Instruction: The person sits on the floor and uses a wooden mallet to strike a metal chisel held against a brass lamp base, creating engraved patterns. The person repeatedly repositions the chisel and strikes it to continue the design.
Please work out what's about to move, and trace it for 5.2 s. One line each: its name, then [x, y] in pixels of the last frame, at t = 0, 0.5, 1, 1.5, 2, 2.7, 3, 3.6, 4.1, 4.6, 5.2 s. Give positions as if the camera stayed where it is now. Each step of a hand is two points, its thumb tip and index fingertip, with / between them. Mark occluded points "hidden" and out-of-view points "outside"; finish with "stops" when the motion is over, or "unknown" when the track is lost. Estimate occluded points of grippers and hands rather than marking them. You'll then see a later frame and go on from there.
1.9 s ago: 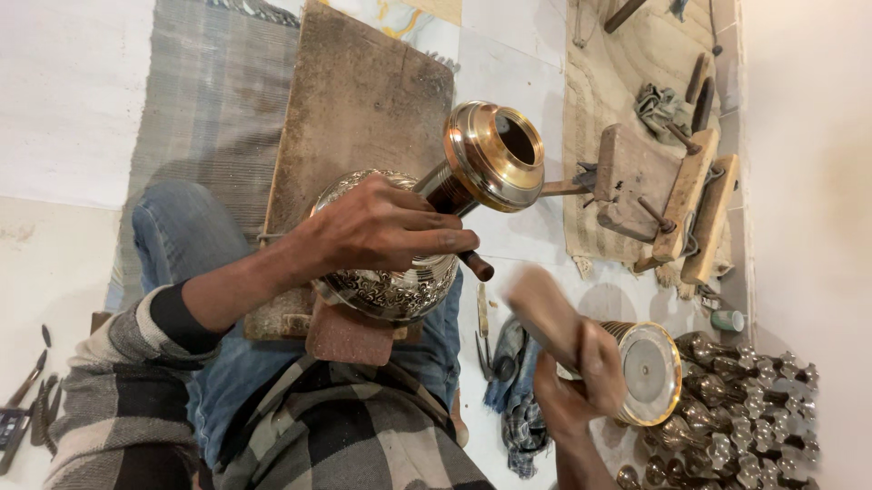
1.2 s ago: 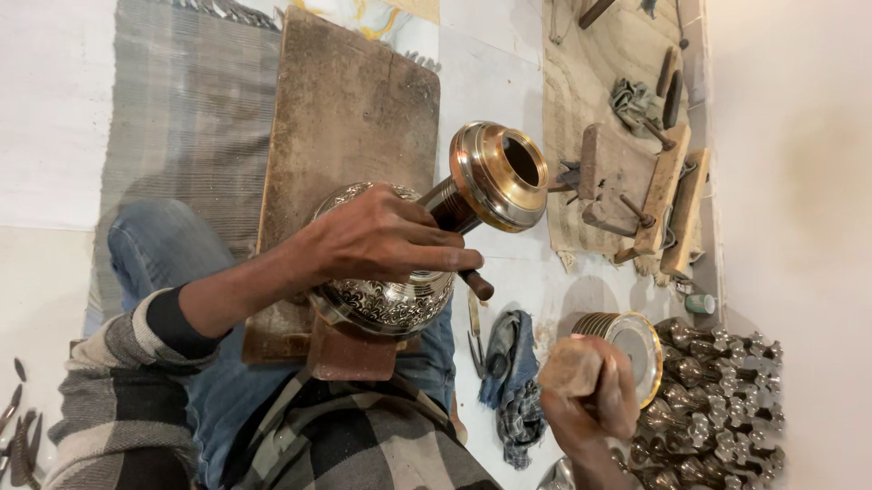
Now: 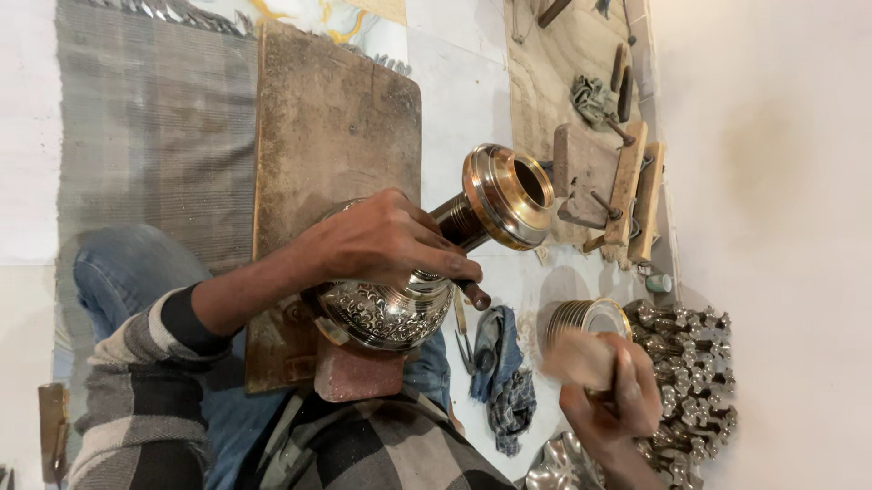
wooden mallet: [586, 362] [550, 332] [579, 328] [475, 329] [425, 304] [464, 293] [465, 333] [551, 284] [559, 280] [538, 285] [467, 281]
metal chisel: [463, 284] [461, 275] [464, 273] [373, 116] [332, 119] [332, 210] [374, 231] [425, 253] [442, 255] [433, 237] [406, 270]
engraved brass lamp base: [417, 249] [417, 249] [417, 249] [398, 248] [375, 234] [391, 252] [404, 253] [414, 249] stops
left hand: [441, 254]/[478, 268] [443, 256]/[483, 264] [436, 245]/[485, 262] [380, 132]/[381, 91] [353, 136]/[375, 91] [341, 222]/[353, 191] [350, 225]/[385, 216] [403, 241]/[448, 239] [399, 235]/[472, 242] [414, 231]/[449, 226] [385, 251]/[410, 250]
right hand: [578, 352]/[599, 335] [588, 347]/[605, 324] [608, 342]/[611, 317] [435, 363]/[442, 316] [381, 331]/[389, 323] [417, 311]/[418, 295] [385, 323]/[398, 312] [524, 302]/[535, 299] [550, 292]/[557, 285] [484, 302]/[489, 304] [464, 301]/[481, 290]

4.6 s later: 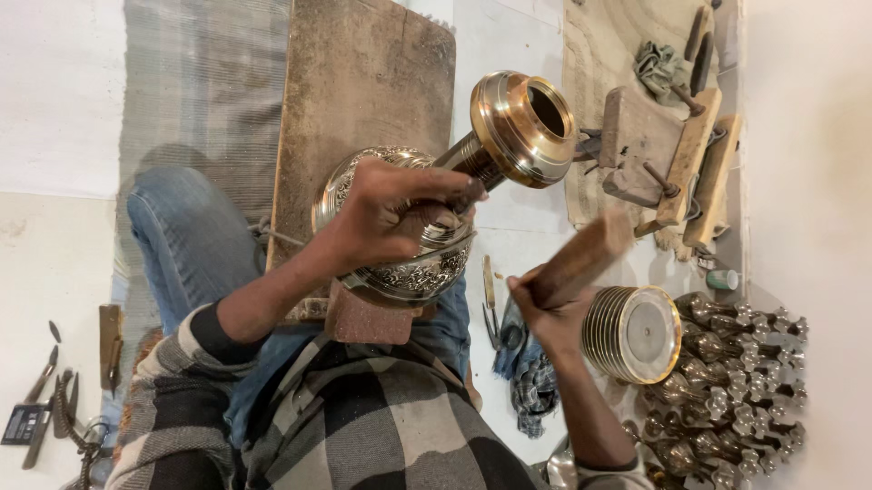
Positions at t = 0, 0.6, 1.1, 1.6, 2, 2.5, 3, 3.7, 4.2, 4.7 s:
wooden mallet: [575, 264] [499, 254] [565, 250] [547, 266] [560, 270] [516, 244] [561, 282] [517, 249] [545, 265] [532, 247]
metal chisel: [461, 199] [432, 232] [418, 223] [419, 218] [422, 217] [424, 215] [432, 220] [442, 219] [449, 215] [440, 205]
left hand: [443, 193]/[477, 186] [412, 212]/[436, 211] [382, 198]/[417, 198] [386, 199]/[417, 199] [385, 195]/[420, 199] [402, 204]/[432, 206] [406, 204]/[441, 206] [426, 209]/[445, 208] [416, 198]/[450, 202] [395, 197]/[445, 190]
right hand: [515, 278]/[520, 280] [494, 274]/[512, 265] [513, 265]/[533, 251] [548, 280]/[560, 255] [544, 282]/[559, 261] [545, 277]/[561, 260] [535, 285]/[555, 261] [524, 282]/[540, 270] [550, 271]/[570, 270] [519, 267]/[535, 263]

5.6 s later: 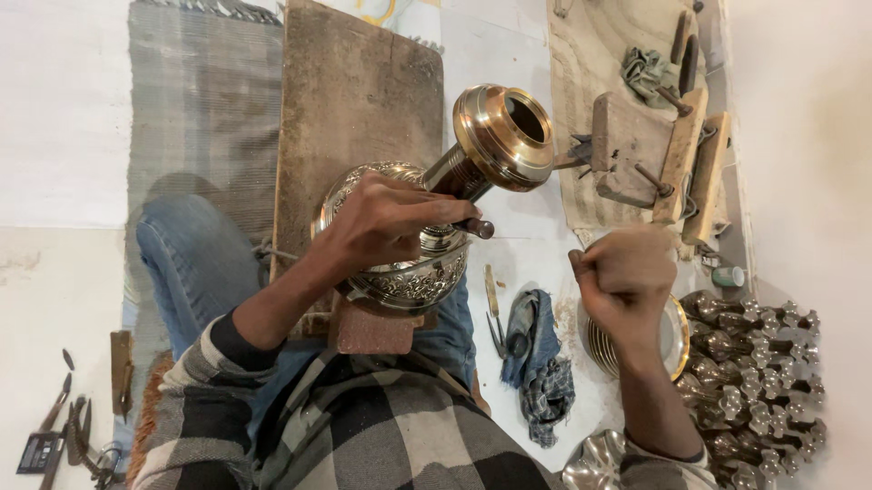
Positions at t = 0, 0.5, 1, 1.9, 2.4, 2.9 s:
wooden mallet: [632, 261] [572, 257] [554, 256] [547, 251] [614, 292] [550, 261]
right hand: [590, 272]/[606, 259] [578, 267]/[585, 258] [578, 264]/[586, 260] [570, 268]/[577, 261] [581, 268]/[599, 264] [518, 271]/[536, 269]

